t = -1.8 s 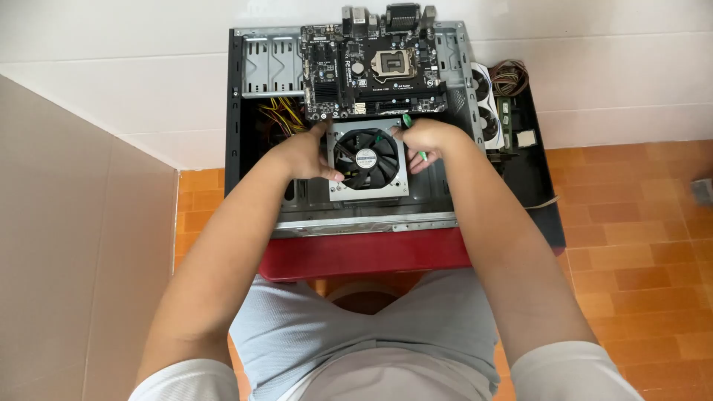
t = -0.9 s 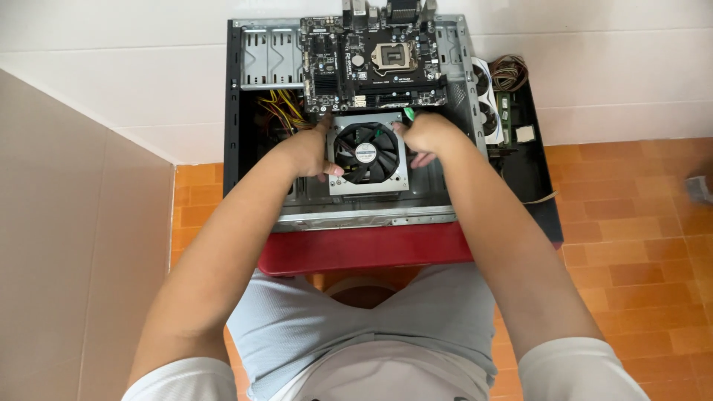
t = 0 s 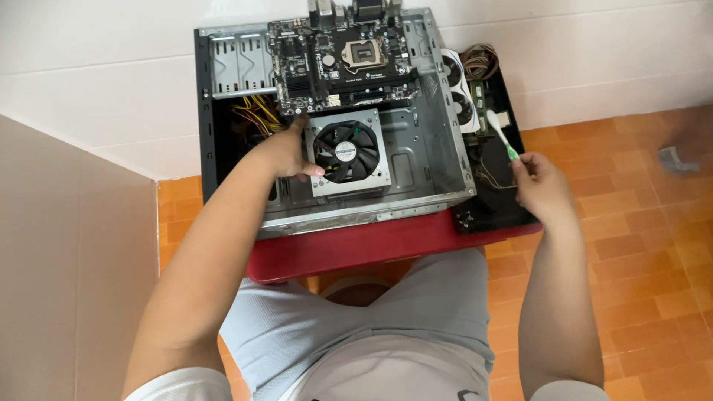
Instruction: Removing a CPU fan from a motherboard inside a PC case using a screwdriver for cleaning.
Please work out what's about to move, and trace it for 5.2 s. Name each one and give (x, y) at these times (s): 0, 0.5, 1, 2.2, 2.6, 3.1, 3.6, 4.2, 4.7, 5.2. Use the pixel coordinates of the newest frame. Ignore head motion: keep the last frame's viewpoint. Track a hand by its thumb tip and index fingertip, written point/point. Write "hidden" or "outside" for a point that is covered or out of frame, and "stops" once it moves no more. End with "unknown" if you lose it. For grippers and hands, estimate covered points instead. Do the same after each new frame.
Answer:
green and white toothbrush: (510, 150) (503, 164) stops
right hand: (515, 165)/(514, 165) (506, 176)/(514, 174) (473, 211)/(471, 203) (475, 220)/(475, 215) (468, 230)/(469, 215) (472, 228)/(468, 214) (472, 227)/(467, 216) (475, 209)/(471, 201) (491, 205)/(486, 198) (486, 217)/(479, 211)

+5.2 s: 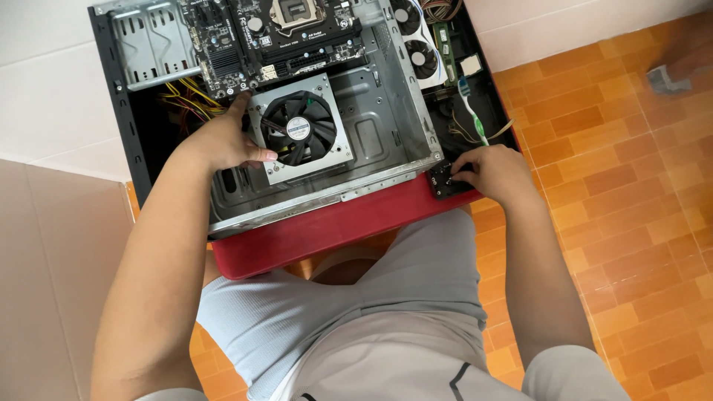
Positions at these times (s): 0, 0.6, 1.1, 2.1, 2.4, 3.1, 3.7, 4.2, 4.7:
right hand: (462, 179)/(454, 173) (455, 181)/(451, 174) (453, 179)/(450, 172) (444, 172)/(438, 160) (446, 172)/(442, 163) (442, 183)/(439, 177) (451, 169)/(447, 164) (444, 184)/(440, 179) (462, 140)/(460, 140)

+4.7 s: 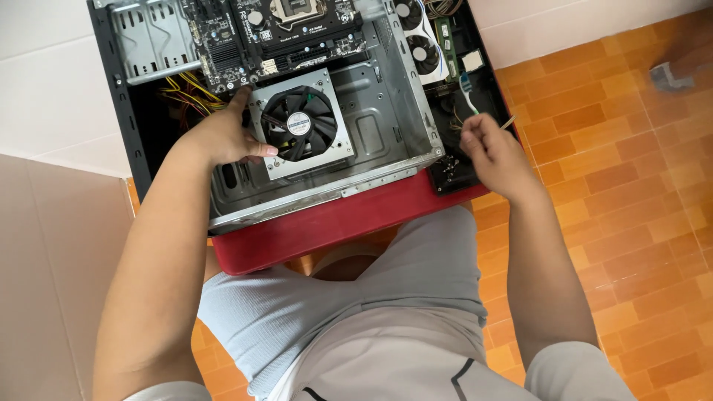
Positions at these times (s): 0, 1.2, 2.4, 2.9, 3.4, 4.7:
black-handled screwdriver: hidden hidden hidden hidden (502, 93) (261, 62)
small screw: hidden (366, 180) hidden hidden hidden (256, 88)
left hand: (276, 152)/(244, 96) (280, 155)/(247, 95) (257, 124)/(229, 108) (242, 115)/(228, 105) (255, 129)/(245, 132) (262, 107)/(252, 83)
right hand: (465, 136)/(462, 136) (357, 183)/(364, 175) (445, 160)/(447, 151) (446, 155)/(446, 148) (507, 98)/(490, 113) (262, 88)/(267, 92)

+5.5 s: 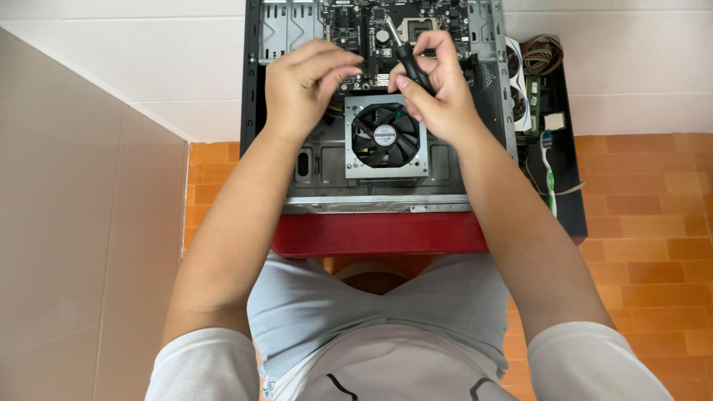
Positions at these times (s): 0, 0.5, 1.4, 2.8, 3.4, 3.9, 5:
black-handled screwdriver: (409, 60) (394, 79) (396, 79) (373, 128) (365, 138) (357, 143) (355, 142)
small screw: (362, 66) (348, 62) (351, 64) (356, 162) (351, 166) hidden hidden
left hand: (361, 71)/(361, 61) (344, 56)/(348, 54) (348, 62)/(348, 62) (352, 168)/(356, 157) (349, 174)/(350, 159) (348, 174)/(344, 159) (359, 169)/(350, 159)
right hand: (400, 77)/(413, 58) (390, 85)/(385, 65) (390, 83)/(386, 65) (360, 142)/(363, 119) (351, 152)/(354, 134) (344, 159)/(345, 141) (346, 143)/(341, 136)

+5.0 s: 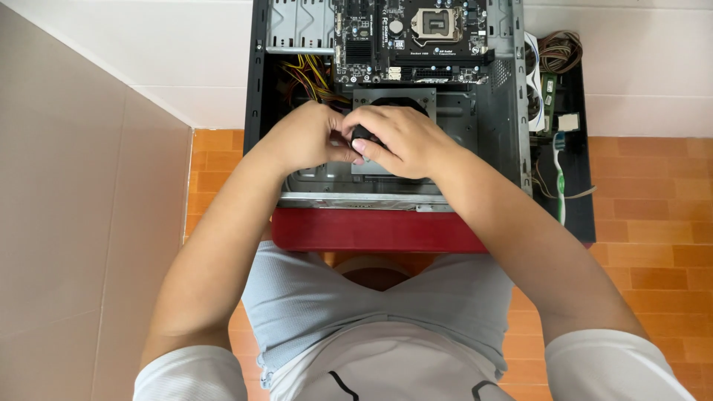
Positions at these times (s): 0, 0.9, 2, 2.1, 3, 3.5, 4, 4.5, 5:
left hand: (365, 165)/(356, 154) (360, 163)/(364, 153) (363, 164)/(364, 153) (366, 178)/(366, 151) (361, 164)/(362, 157) (363, 165)/(368, 149) (367, 170)/(368, 153) (367, 172)/(364, 149) (365, 177)/(370, 147)
right hand: (353, 138)/(348, 131) (355, 139)/(351, 134) (354, 141)/(352, 134) (353, 151)/(359, 133) (353, 139)/(348, 133) (357, 141)/(352, 121) (353, 167)/(359, 132) (354, 160)/(362, 135) (356, 152)/(362, 132)

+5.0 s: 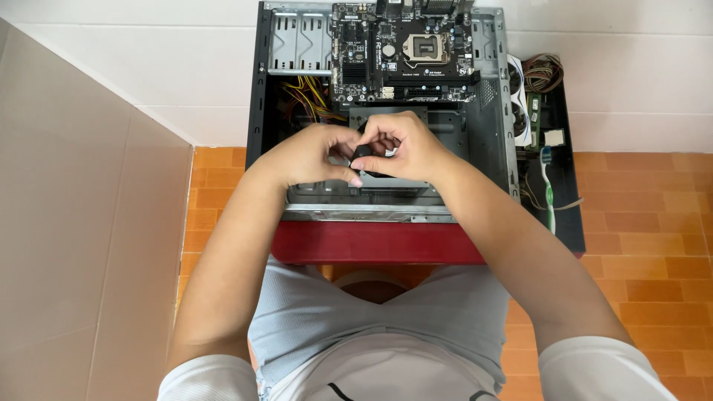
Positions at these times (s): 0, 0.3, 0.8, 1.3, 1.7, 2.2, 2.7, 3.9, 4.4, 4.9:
left hand: (361, 189)/(365, 160) (362, 177)/(364, 163) (360, 183)/(358, 164) (357, 179)/(368, 159) (358, 175)/(360, 162) (360, 186)/(359, 162) (360, 175)/(358, 172) (360, 178)/(364, 162) (365, 184)/(365, 152) (362, 175)/(374, 151)
right hand: (352, 165)/(358, 146) (352, 152)/(348, 151) (351, 176)/(356, 150) (349, 171)/(355, 154) (348, 168)/(353, 143) (348, 180)/(357, 154) (351, 161)/(351, 156) (352, 162)/(351, 150) (348, 172)/(357, 152) (348, 164)/(355, 151)

